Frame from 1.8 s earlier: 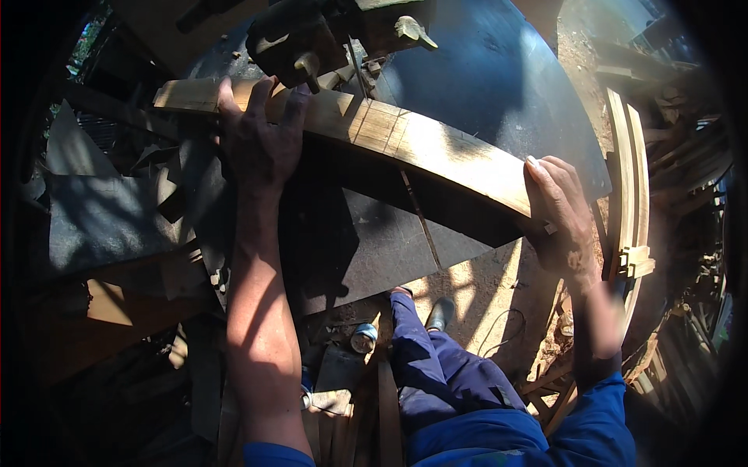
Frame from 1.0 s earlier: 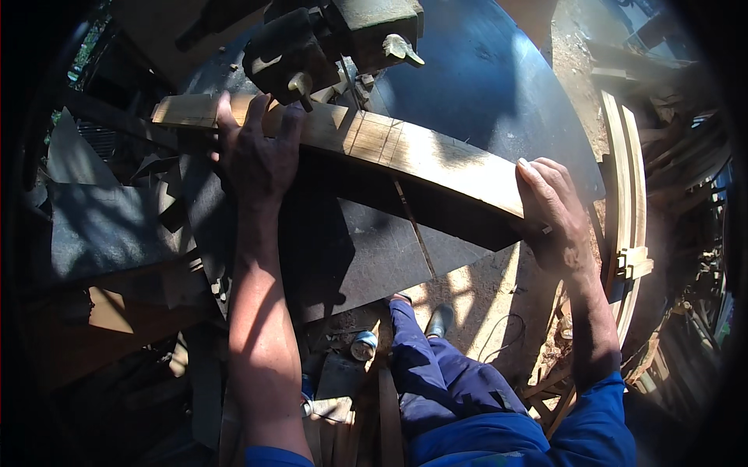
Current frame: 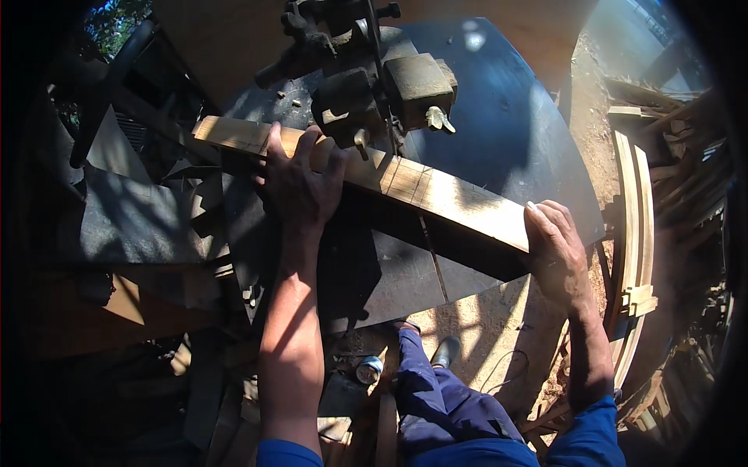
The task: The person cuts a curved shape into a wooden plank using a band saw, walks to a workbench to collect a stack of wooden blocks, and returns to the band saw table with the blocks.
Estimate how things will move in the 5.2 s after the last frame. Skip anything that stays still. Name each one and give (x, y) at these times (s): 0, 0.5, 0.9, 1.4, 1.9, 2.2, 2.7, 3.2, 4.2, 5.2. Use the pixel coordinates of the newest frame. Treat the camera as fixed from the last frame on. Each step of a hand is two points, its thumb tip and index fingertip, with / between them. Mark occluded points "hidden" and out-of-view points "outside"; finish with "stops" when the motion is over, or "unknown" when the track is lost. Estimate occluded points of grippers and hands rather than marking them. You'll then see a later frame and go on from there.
curved wooden plank with pencil marks: (380, 173) (384, 173) (384, 172) (383, 171) (382, 172) (382, 171) (383, 169) (384, 167) (380, 183) (309, 206)
right hand: (523, 256)/(529, 205) (528, 255)/(528, 205) (523, 253)/(529, 202) (525, 251)/(530, 201) (524, 250)/(530, 200) (526, 248)/(531, 199) (528, 242)/(532, 193) (530, 237)/(532, 191) (524, 260)/(534, 210) (446, 297)/(459, 265)

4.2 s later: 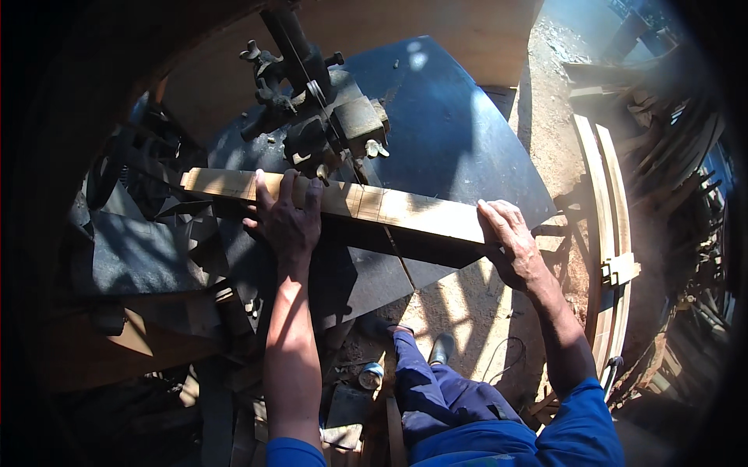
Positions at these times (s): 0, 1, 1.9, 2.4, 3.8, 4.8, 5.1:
curved wooden plank with pencil marks: (348, 201) (292, 227) (281, 182) (283, 176) (284, 174) stops
left hand: (316, 185)/(288, 174) (301, 205)/(246, 204) unknown
right hand: (483, 247)/(483, 203) (417, 289)/(422, 259) (379, 228)/(390, 204) (375, 218)/(388, 199) (378, 211)/(387, 191) stops

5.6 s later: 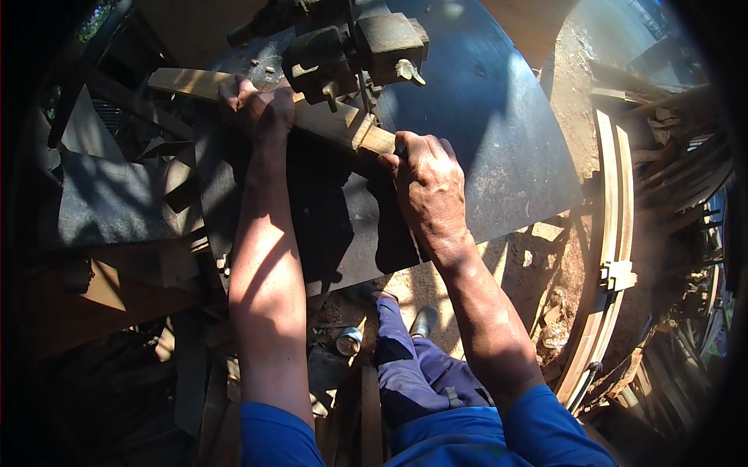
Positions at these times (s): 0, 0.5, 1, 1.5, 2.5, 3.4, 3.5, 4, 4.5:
curved wooden plank with pencil marks: (278, 103) (278, 103) (278, 103) (277, 106) (285, 204) (559, 230) (532, 224) (487, 141) (476, 117)
left hand: (289, 85)/(244, 82) (289, 86)/(249, 84) (276, 89)/(247, 84) (272, 90)/(241, 81) (341, 202)/(271, 176) (439, 408)/(410, 386) (424, 387)/(399, 366) (404, 300)/(390, 286) (414, 248)/(407, 234)
right hand: (387, 157)/(402, 139) (389, 154)/(402, 138) (387, 154)/(402, 137) (387, 159)/(402, 139) (439, 305)/(453, 269) (524, 298)/(520, 277) (545, 208)/(540, 199) (500, 96)/(508, 117) (454, 128)/(446, 106)

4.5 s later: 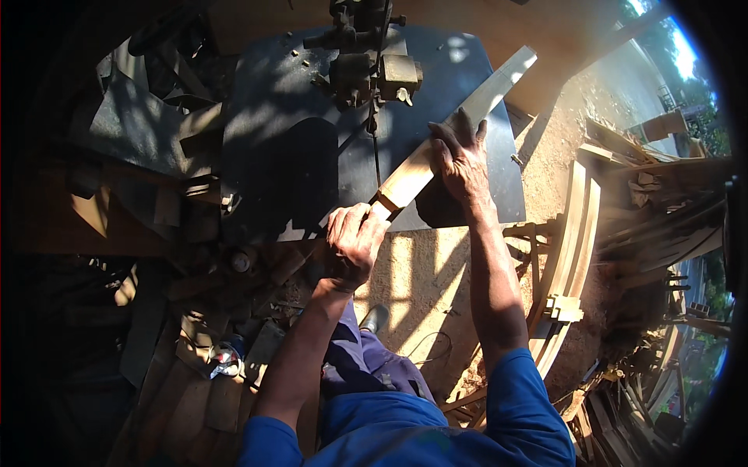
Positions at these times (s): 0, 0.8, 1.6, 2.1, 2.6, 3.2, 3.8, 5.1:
curved wooden plank with pencil marks: (450, 138) (436, 98) (431, 94) (429, 95) (423, 93) (422, 92) (419, 93) (415, 93)
left hand: (381, 225)/(378, 212) (371, 170)/(363, 159) (375, 164)/(366, 154) (374, 164)/(366, 155) (375, 163)/(366, 155) (375, 162)/(367, 154) stops
right hand: (432, 143)/(431, 126) (425, 95)/(424, 81) (425, 89)/(424, 76) (424, 85)/(421, 75) (422, 81)/(419, 67) (410, 92)/(417, 76) (418, 80)/(416, 73) (419, 78)/(417, 76)

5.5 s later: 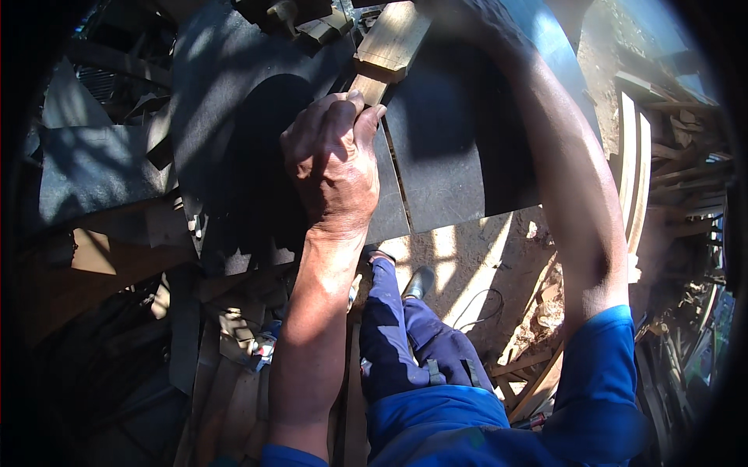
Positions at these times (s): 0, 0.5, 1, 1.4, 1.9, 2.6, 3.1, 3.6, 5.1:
curved wooden plank with pencil marks: (415, 9) (411, 12) (421, 5) (427, 1) outside (409, 120) (383, 98) (379, 85) (371, 81)
left hand: (378, 107)/(360, 102) (378, 107)/(361, 99) (376, 105)/(359, 97) (373, 107)/(356, 99) (382, 134)/(370, 121) (322, 295)/(262, 237) (307, 261)/(270, 215) (305, 248)/(268, 207) (304, 245)/(266, 204)
right hand: outside outside outside outside outside (473, 92)/(461, 26) (444, 72)/(434, 5) (438, 55)/outside (433, 49)/outside

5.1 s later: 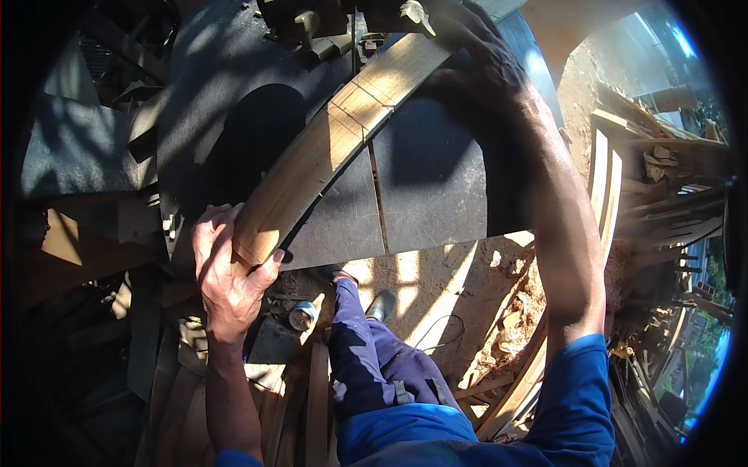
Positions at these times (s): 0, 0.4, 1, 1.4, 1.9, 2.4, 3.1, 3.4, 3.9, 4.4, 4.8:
left hand: (278, 258)/(244, 212) (276, 256)/(242, 210) (276, 255)/(239, 208) (276, 253)/(238, 207) (275, 251)/(242, 208) (280, 255)/(245, 209) (290, 257)/(251, 212) (291, 259)/(253, 212) (295, 259)/(256, 211) (292, 258)/(252, 209) (286, 256)/(250, 206)
right hand: (426, 79)/(437, 23) (427, 81)/(432, 24) (417, 68)/(433, 15) (427, 82)/(438, 26) (435, 75)/(438, 20) (427, 76)/(434, 14) (421, 73)/(420, 9) unknown

